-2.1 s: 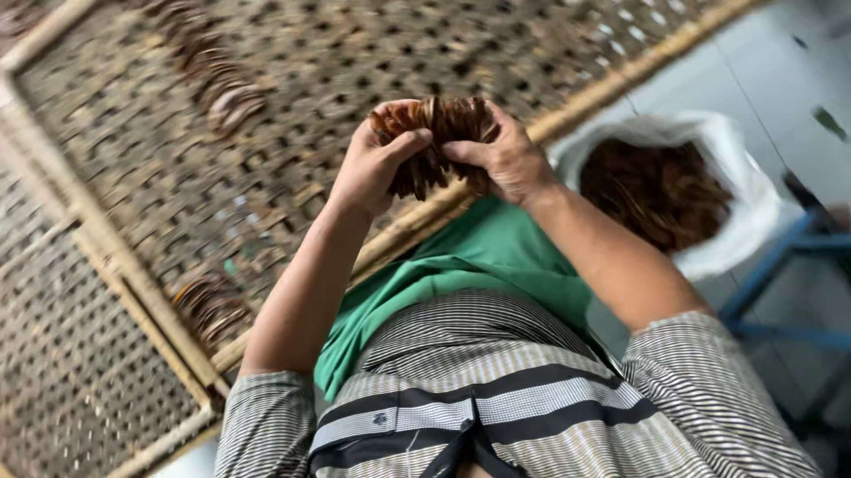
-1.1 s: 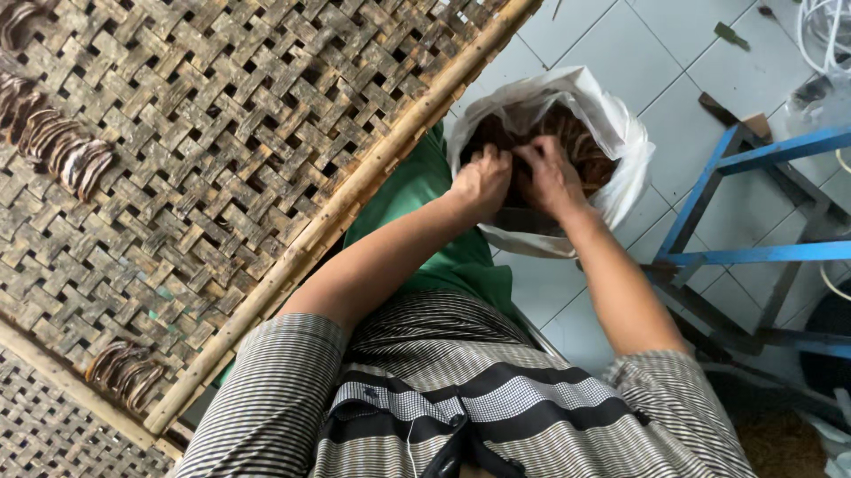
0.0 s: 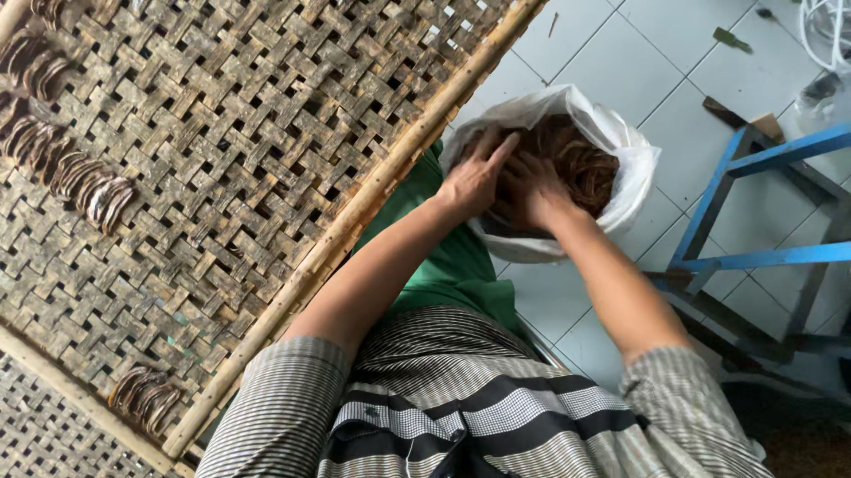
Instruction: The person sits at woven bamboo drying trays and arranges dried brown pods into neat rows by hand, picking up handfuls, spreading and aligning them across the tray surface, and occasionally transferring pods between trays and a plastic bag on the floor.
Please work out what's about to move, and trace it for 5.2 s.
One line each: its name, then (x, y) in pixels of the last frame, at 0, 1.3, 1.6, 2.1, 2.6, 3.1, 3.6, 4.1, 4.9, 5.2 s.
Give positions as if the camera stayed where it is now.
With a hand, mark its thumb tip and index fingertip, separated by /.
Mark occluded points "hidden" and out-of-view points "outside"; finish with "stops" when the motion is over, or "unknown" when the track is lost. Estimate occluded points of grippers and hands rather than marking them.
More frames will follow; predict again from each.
small bunch of dried brown pods: (146, 397) (146, 397) (146, 397) (154, 378) (131, 416) (156, 400) (147, 400) (161, 412) (122, 201) (56, 214)
left hand: (491, 174)/(509, 127) (476, 183)/(491, 139) (340, 207)/(325, 171) (144, 362)/(141, 352) (125, 410)/(99, 406) (171, 389)/(157, 384) (184, 391)/(165, 392) (190, 403)/(166, 398) (116, 419)/(109, 411) (144, 359)/(150, 355)
right hand: (497, 196)/(498, 161) (560, 146)/(597, 93) (348, 153)/(286, 188) (257, 266)/(247, 245) (162, 365)/(146, 361) (178, 362)/(155, 367) (170, 357)/(153, 358) (192, 382)/(169, 381) (150, 162)/(129, 172) (100, 188)/(96, 187)

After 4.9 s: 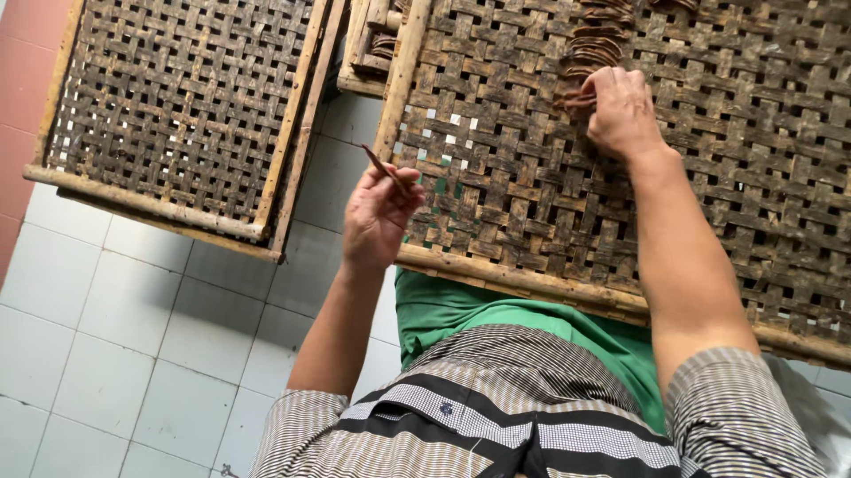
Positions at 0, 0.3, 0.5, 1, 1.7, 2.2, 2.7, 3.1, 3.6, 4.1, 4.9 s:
small bunch of dried brown pods: (580, 101) (604, 82) (553, 108) (621, 112) (564, 181) (555, 232) (579, 113) (594, 71) (591, 54) (597, 43) (591, 25)
left hand: (383, 182)/(389, 173) (433, 173)/(437, 176) (481, 153)/(490, 151) (472, 149)/(480, 148) (520, 167)/(524, 160) (496, 154)/(496, 155) (489, 168)/(487, 161) (508, 158)/(503, 169) (498, 164)/(507, 168) (494, 167)/(504, 168) (490, 167)/(501, 167)
right hand: (603, 99)/(587, 84) (605, 89)/(600, 82) (551, 119)/(542, 108) (620, 110)/(612, 103) (535, 181)/(557, 173) (523, 237)/(530, 223) (581, 115)/(582, 106) (599, 76)/(594, 64) (599, 71)/(598, 50) (597, 58)/(601, 47) (596, 42)/(593, 9)

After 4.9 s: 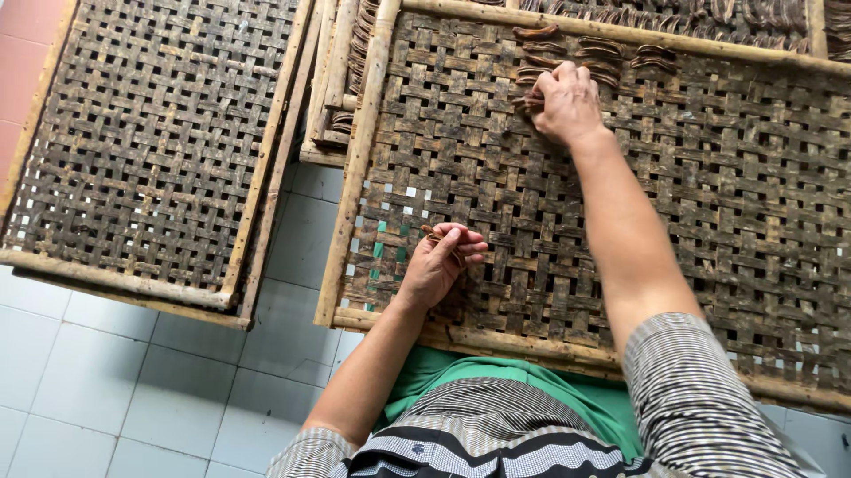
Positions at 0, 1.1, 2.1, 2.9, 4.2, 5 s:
small bunch of dried brown pods: (532, 102) (528, 75) (697, 410) hidden hidden hidden
left hand: (452, 230)/(462, 230) (451, 238)/(461, 235) (638, 315)/(648, 298) (418, 123)/(421, 122) (487, 203)/(478, 175) (485, 200)/(474, 178)
right hand: (541, 112)/(535, 85) (543, 83)/(535, 57) (680, 420)/(676, 378) (736, 423)/(761, 396) (648, 59)/(651, 47) (588, 83)/(589, 63)

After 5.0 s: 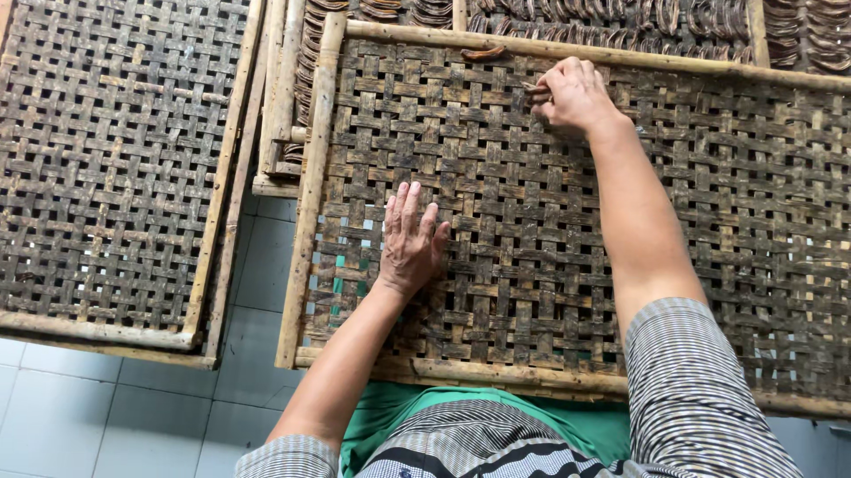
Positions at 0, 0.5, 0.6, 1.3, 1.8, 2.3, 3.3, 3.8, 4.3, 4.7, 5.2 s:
handful of curved brown pods: (540, 93) (540, 95) (533, 71) (473, 62) (524, 208) (564, 276) (566, 291) (561, 287) (622, 302) (651, 322) (693, 390)
left hand: (444, 224)/(432, 202) (442, 225)/(432, 204) (443, 225)/(433, 204) (441, 221)/(431, 201) (444, 222)/(437, 202) (545, 292)/(540, 269) (546, 279)/(544, 258) (535, 282)/(539, 256) (564, 284)/(568, 272) (579, 298)/(574, 283) (631, 359)/(632, 344)
right hand: (540, 99)/(540, 79) (545, 100)/(547, 84) (534, 86)/(539, 77) (476, 52)/(466, 34) (512, 206)/(507, 192) (556, 271)/(540, 253) (559, 280)/(555, 280) (549, 286)/(556, 275) (605, 288)/(603, 281) (625, 297)/(620, 296) (657, 372)/(656, 369)

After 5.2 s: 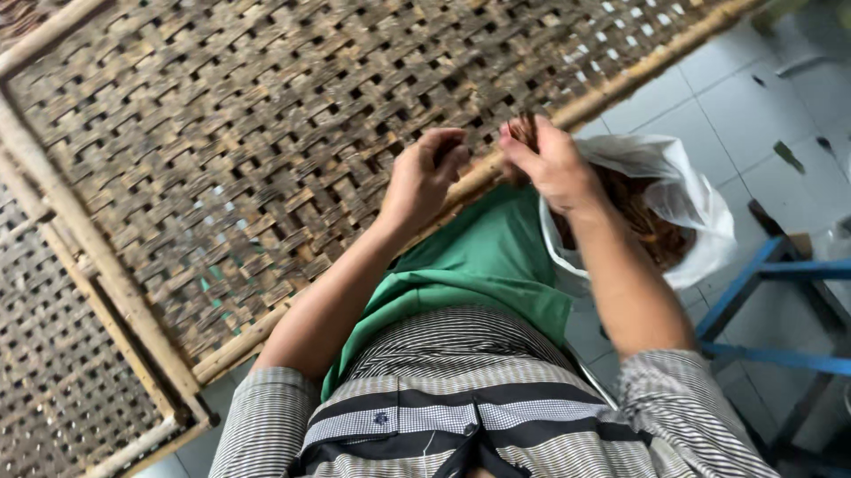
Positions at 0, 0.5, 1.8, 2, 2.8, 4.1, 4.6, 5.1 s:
handful of curved brown pods: (521, 135) (627, 203) hidden hidden hidden hidden hidden hidden
dark woven bamboo tray: (332, 93) (332, 93) (382, 41) (356, 40) (115, 70) outside outside outside
left hand: (467, 154)/(465, 141) (593, 252)/(597, 218) (158, 298)/(162, 316) (159, 293)/(181, 312) (92, 424)/(129, 400) (119, 424)/(92, 462) (254, 185)/(241, 179) (283, 138)/(270, 142)
right hand: (503, 146)/(506, 145) (609, 196)/(627, 168) (601, 92)/(581, 103) (615, 68)/(584, 75) (554, 17)/outside (350, 56)/(351, 27) (552, 55)/(554, 55) (522, 87)/(513, 101)

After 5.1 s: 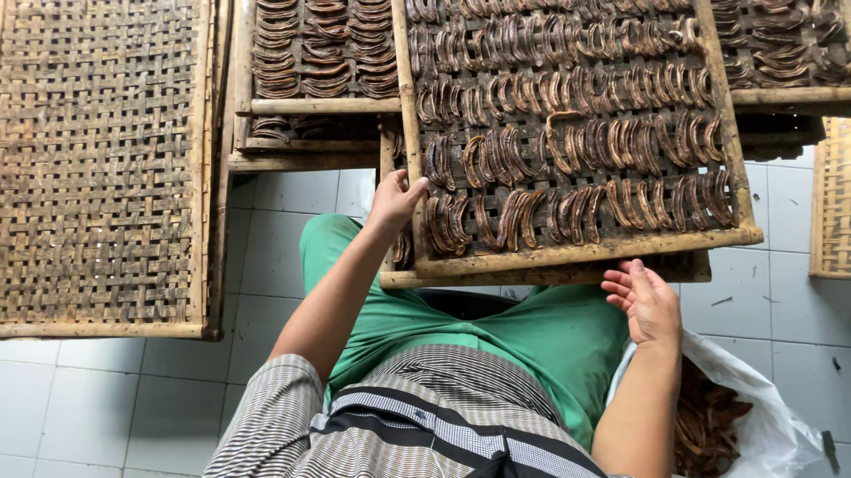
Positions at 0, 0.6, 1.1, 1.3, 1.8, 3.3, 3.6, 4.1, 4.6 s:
bamboo tray filled with rows of pods: (561, 73) (631, 25) (650, 3) (638, 5) (672, 50) (458, 187) stops
left hand: (429, 174)/(414, 167) (514, 134)/(510, 149) outside outside (537, 23)/(540, 20) (508, 360)/(517, 321) (584, 409)/(661, 385) (362, 111)/(373, 108) (333, 94)/(335, 82)
right hand: (639, 260)/(622, 262) (727, 286)/(662, 218) (762, 301)/(737, 268) (724, 298)/(694, 283) (756, 303)/(741, 305) (784, 298)/(757, 288) (626, 268)/(536, 261) (627, 298)/(606, 282) (645, 312)/(632, 300)

